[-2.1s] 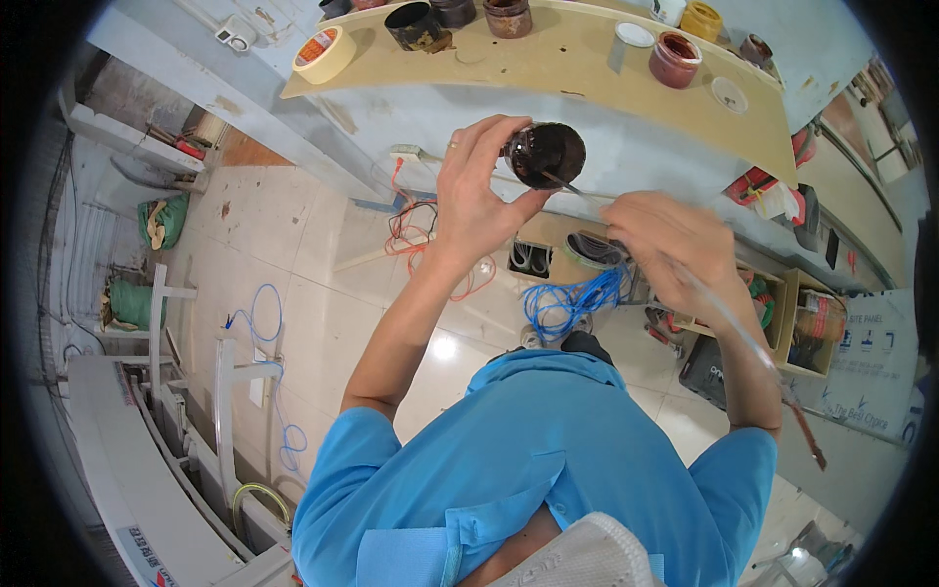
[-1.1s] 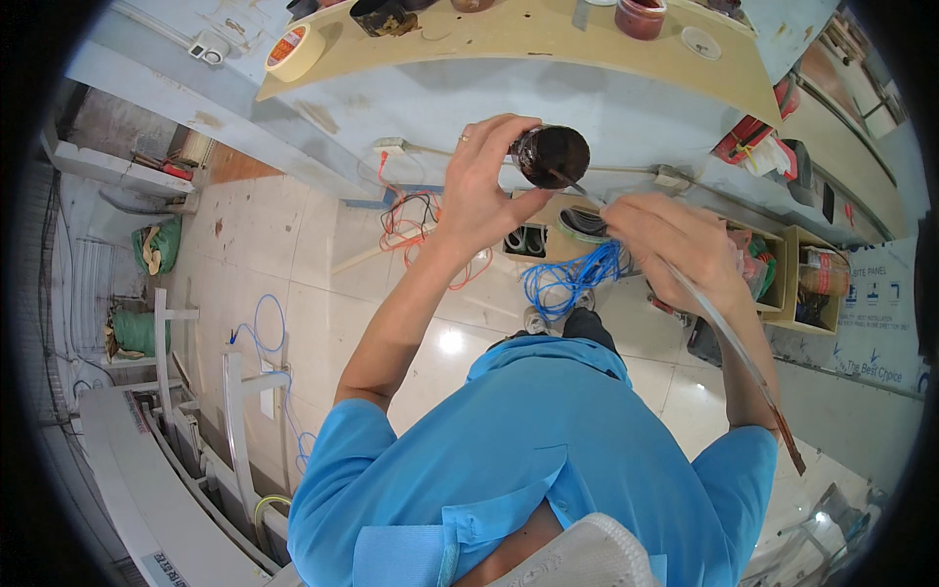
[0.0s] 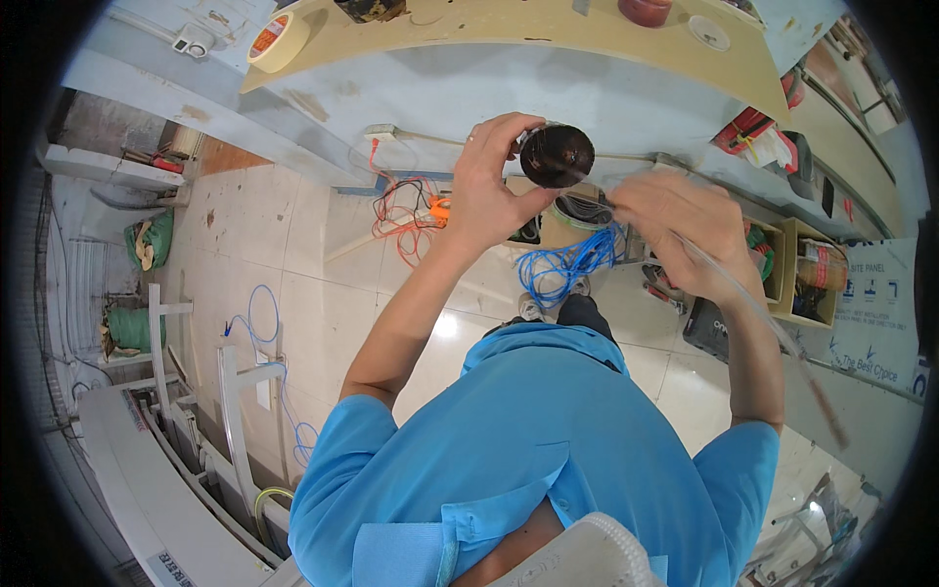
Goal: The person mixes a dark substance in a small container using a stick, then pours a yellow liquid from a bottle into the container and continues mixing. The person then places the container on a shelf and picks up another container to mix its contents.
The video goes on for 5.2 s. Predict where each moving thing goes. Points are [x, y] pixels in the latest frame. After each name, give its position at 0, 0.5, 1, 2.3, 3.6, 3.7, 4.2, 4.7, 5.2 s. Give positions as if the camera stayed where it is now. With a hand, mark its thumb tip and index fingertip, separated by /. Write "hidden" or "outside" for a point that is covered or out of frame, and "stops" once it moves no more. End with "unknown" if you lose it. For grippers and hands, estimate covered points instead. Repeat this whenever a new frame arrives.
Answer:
small dark jar: [555, 156] [553, 151] [563, 158] [728, 333] [778, 539] [783, 542] [797, 552] [821, 540] [848, 519]
long metal stirring stick: [713, 267] [676, 299] [709, 285] [743, 484] outside outside outside [792, 582] [829, 556]
left hand: [551, 187]/[540, 121] [548, 176]/[534, 118] [557, 179]/[543, 124] [708, 340]/[745, 307] [770, 531]/[791, 539] [776, 534]/[794, 542] [793, 546]/[806, 553] [815, 538]/[828, 539] [843, 520]/[853, 517]
right hand: [628, 223]/[613, 201] [625, 229]/[609, 203] [633, 222]/[625, 198] [739, 419]/[751, 413] [757, 575]/[765, 574] [761, 575]/[768, 574] [779, 579]/[785, 579] [806, 562]/[811, 561] unknown

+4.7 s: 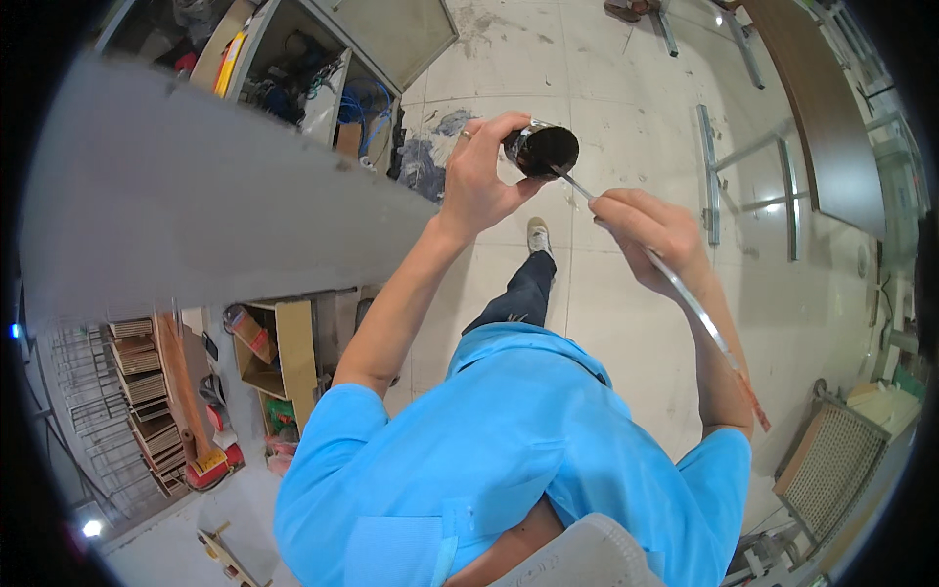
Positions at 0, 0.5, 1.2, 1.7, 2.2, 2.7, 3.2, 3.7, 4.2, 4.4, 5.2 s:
small dark jar: [543, 150] outside outside outside outside outside outside outside outside outside outside
long metal stirring stick: [678, 283] outside outside outside outside outside outside outside outside outside outside
left hand: [546, 175]/[528, 123] outside outside outside outside outside outside outside outside outside outside
right hand: [611, 216]/[600, 200] outside outside outside outside outside outside outside outside outside outside

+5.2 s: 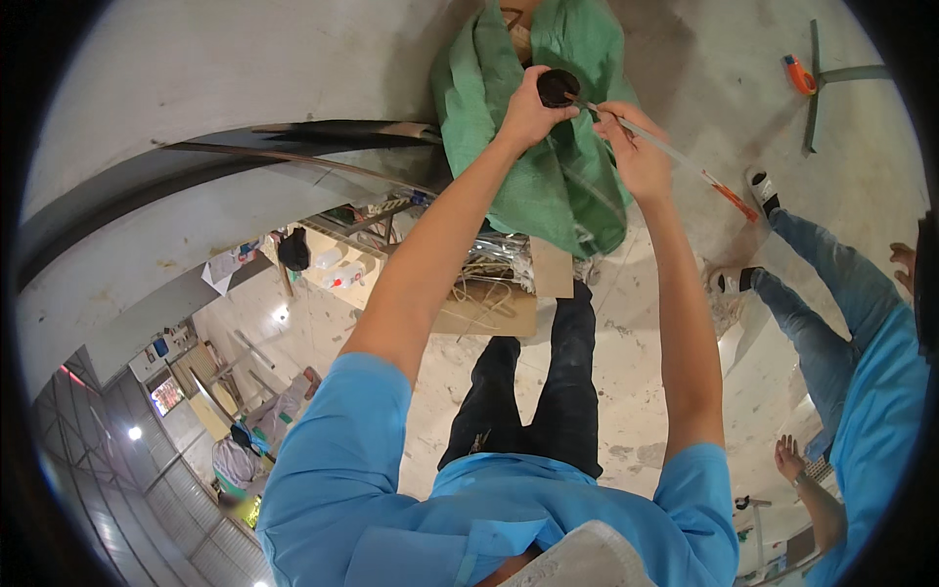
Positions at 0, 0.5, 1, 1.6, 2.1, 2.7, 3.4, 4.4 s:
small dark jar: [556, 90] [460, 158] [488, 167] [484, 162] [474, 158] [467, 161] [470, 152] [504, 135]
long metal stirring stick: [668, 151] [517, 196] [554, 208] [545, 212] [545, 230] [522, 235] [560, 221] [614, 177]
left hand: [573, 115]/[543, 74] [476, 172]/[455, 140] [485, 182]/[477, 147] [488, 178]/[484, 140] [476, 176]/[474, 139] [461, 174]/[469, 140] [470, 172]/[465, 135] [503, 159]/[499, 114]
right hand: [602, 117]/[597, 110] [484, 178]/[485, 170] [511, 189]/[507, 182] [519, 187]/[513, 175] [515, 193]/[509, 177] [500, 205]/[490, 187] [532, 188]/[528, 173] [582, 147]/[574, 141]

